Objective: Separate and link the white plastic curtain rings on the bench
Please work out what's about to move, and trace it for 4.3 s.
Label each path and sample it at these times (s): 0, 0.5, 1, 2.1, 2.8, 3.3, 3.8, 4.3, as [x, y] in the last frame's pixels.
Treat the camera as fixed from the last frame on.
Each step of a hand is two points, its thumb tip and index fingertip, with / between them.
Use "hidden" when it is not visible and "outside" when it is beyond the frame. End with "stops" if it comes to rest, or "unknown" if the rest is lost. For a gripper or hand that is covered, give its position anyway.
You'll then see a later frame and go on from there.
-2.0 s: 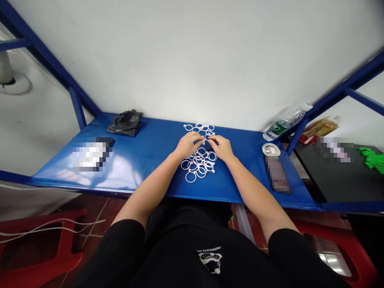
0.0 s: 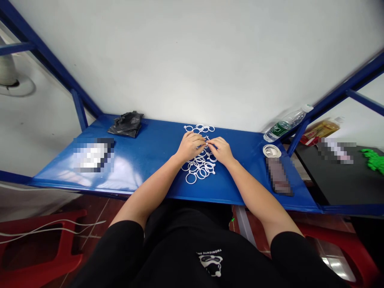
right hand: [208, 143]/[205, 143] [207, 143]/[206, 145] [208, 143]/[204, 141] [205, 147]/[202, 147] [207, 144]/[206, 144] [207, 143]/[204, 144] [212, 132]/[211, 127] [212, 138]/[211, 139]

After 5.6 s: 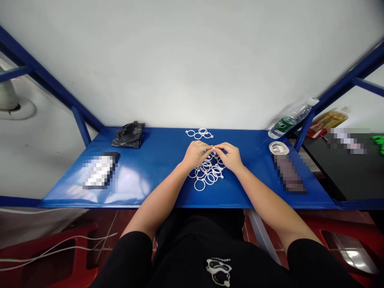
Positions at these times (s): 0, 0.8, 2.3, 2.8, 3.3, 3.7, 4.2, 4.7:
white plastic curtain ring: [208, 135] [208, 135] [211, 144] [210, 146] [210, 147] [210, 148] [213, 147] [213, 147]
left hand: [214, 148]/[214, 148] [210, 151]/[212, 152] [210, 147]/[213, 143] [210, 148]/[212, 146] [210, 147]/[211, 149] [209, 145]/[208, 148] [208, 145]/[208, 146] [201, 142]/[201, 138]
right hand: [214, 147]/[212, 148] [214, 140]/[215, 134] [213, 142]/[210, 141] [212, 144]/[209, 144] [212, 145]/[208, 145] [212, 146]/[209, 146] [215, 144]/[211, 144] [216, 144]/[214, 146]

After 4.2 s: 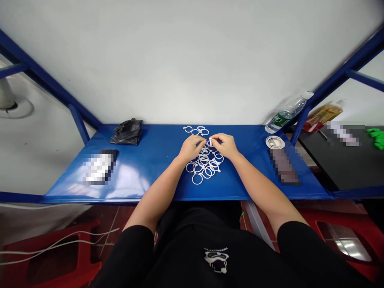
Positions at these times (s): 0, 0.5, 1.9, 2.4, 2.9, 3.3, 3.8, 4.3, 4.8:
white plastic curtain ring: [195, 132] [196, 132] [208, 140] [207, 140] [207, 142] [208, 143] [208, 144] [211, 142] [212, 141]
left hand: [205, 141]/[206, 142] [199, 139]/[200, 135] [209, 142]/[208, 139] [206, 140]/[208, 139] [207, 141]/[208, 141] [208, 142]/[208, 142] [208, 142]/[208, 143] [215, 149]/[215, 151] [203, 141]/[204, 142]
right hand: [212, 140]/[209, 140] [213, 140]/[212, 143] [209, 140]/[208, 142] [207, 142]/[206, 142] [208, 141]/[206, 142] [209, 142]/[207, 144] [210, 142]/[207, 144] [211, 138]/[207, 139] [216, 132]/[214, 132]

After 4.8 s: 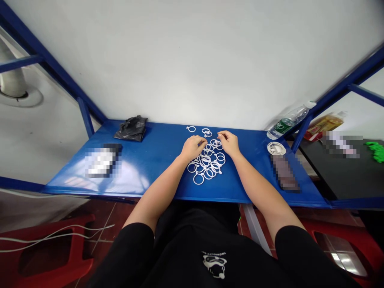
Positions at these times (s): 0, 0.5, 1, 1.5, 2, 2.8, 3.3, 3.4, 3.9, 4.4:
white plastic curtain ring: [205, 130] [205, 130] [206, 132] [211, 127] [210, 137] [209, 136] [210, 137] [208, 135] [211, 139] [212, 145]
left hand: [206, 143]/[207, 143] [207, 147]/[208, 149] [208, 149]/[209, 150] [208, 147]/[209, 147] [208, 144]/[209, 143] [208, 142]/[208, 144] [208, 141]/[206, 144] [207, 141]/[205, 143] [198, 140]/[200, 133] [196, 138]/[200, 137]
right hand: [219, 135]/[216, 134] [208, 134]/[207, 130] [205, 139]/[206, 136] [211, 133]/[210, 128] [209, 143]/[212, 135] [209, 143]/[207, 141] [208, 142]/[208, 141] [207, 142]/[207, 139] [215, 144]/[210, 143] [210, 144]/[208, 144]

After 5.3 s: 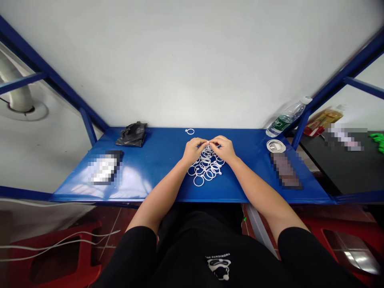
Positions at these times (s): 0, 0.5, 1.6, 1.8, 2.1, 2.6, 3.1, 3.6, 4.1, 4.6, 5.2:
white plastic curtain ring: [190, 131] [190, 131] [195, 139] [199, 140] [212, 141] [212, 142] [209, 143] [209, 145] [208, 146] [207, 149] hidden
left hand: [208, 142]/[208, 143] [209, 142]/[209, 143] [198, 141]/[197, 141] [200, 141]/[201, 138] [211, 144]/[214, 143] [210, 144]/[213, 144] [208, 142]/[209, 142] [207, 143]/[209, 144] [207, 143]/[208, 144] [205, 144]/[206, 144] [212, 154]/[211, 141]
right hand: [211, 143]/[207, 144] [211, 142]/[209, 143] [211, 144]/[207, 145] [211, 143]/[207, 143] [213, 140]/[210, 143] [212, 140]/[209, 140] [210, 141]/[209, 142] [210, 142]/[210, 144] [210, 142]/[210, 144] [211, 144]/[209, 145] [204, 155]/[201, 145]

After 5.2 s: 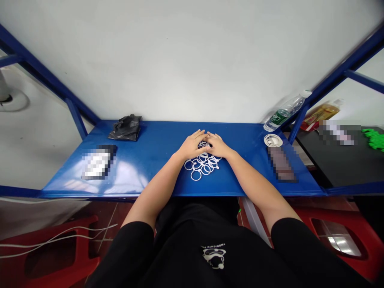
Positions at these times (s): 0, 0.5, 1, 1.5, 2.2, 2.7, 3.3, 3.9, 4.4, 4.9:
white plastic curtain ring: hidden hidden hidden [214, 143] [214, 143] [206, 140] [204, 140] [202, 141] [202, 141] [219, 133]
left hand: [209, 148]/[208, 135] [209, 148]/[209, 138] [208, 147]/[208, 137] [209, 147]/[209, 139] [211, 150]/[211, 143] [204, 138]/[206, 137] [204, 138]/[204, 136] [200, 140]/[201, 140] [199, 139]/[202, 138] [199, 138]/[201, 136]
right hand: [201, 149]/[198, 139] [204, 148]/[202, 143] [209, 146]/[205, 139] [218, 140]/[215, 137] [218, 141]/[216, 142] [209, 139]/[207, 140] [207, 139]/[203, 139] [204, 141]/[201, 141] [203, 141]/[200, 141] [221, 129]/[220, 129]

